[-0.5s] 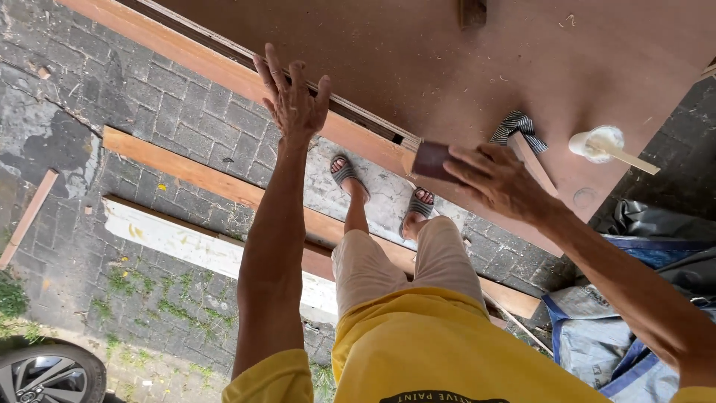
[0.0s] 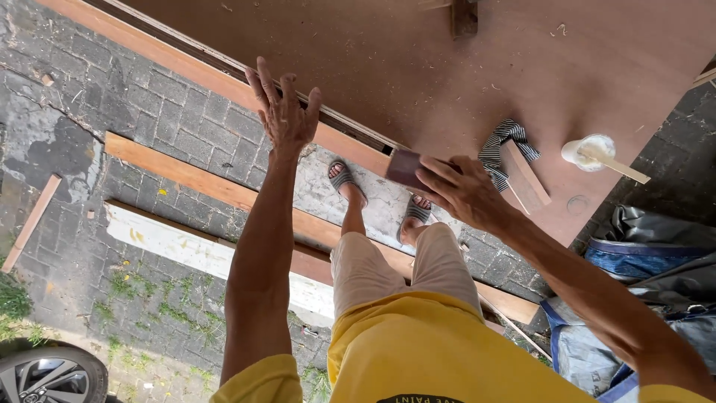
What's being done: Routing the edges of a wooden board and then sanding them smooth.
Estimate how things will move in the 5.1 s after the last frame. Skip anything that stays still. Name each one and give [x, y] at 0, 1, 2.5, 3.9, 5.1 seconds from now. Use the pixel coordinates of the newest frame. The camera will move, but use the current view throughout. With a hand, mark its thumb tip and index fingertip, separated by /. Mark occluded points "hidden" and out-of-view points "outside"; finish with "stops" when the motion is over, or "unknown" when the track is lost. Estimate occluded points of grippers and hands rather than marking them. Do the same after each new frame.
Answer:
long wooden panel with raised edges: [246, 81] [258, 97] [251, 50] [185, 38] [243, 28]
dark red sanding block: [412, 170] [420, 179] [439, 134] [425, 186] [434, 202]
left hand: [317, 85]/[296, 76] [318, 88]/[296, 78] [313, 86]/[294, 66] [264, 67]/[260, 31] [307, 34]/[316, 12]
right hand: [433, 192]/[422, 172] [431, 206]/[428, 184] [451, 143]/[437, 133] [431, 159]/[437, 158] [430, 191]/[426, 202]

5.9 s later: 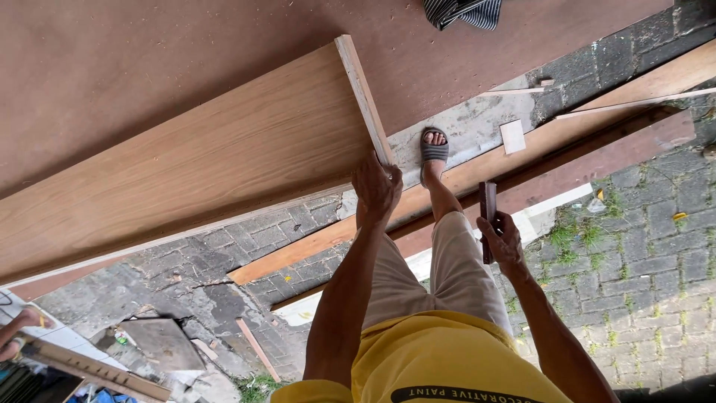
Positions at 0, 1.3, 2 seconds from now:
long wooden panel with raised edges: [190, 168] [176, 179] [206, 184]
dark red sanding block: [488, 221] [456, 230] [428, 168]
left hand: [392, 171]/[375, 155] [386, 169]/[375, 163] [265, 229]/[245, 230]
right hand: [478, 218]/[491, 216] [454, 223]/[460, 218] [412, 173]/[430, 171]

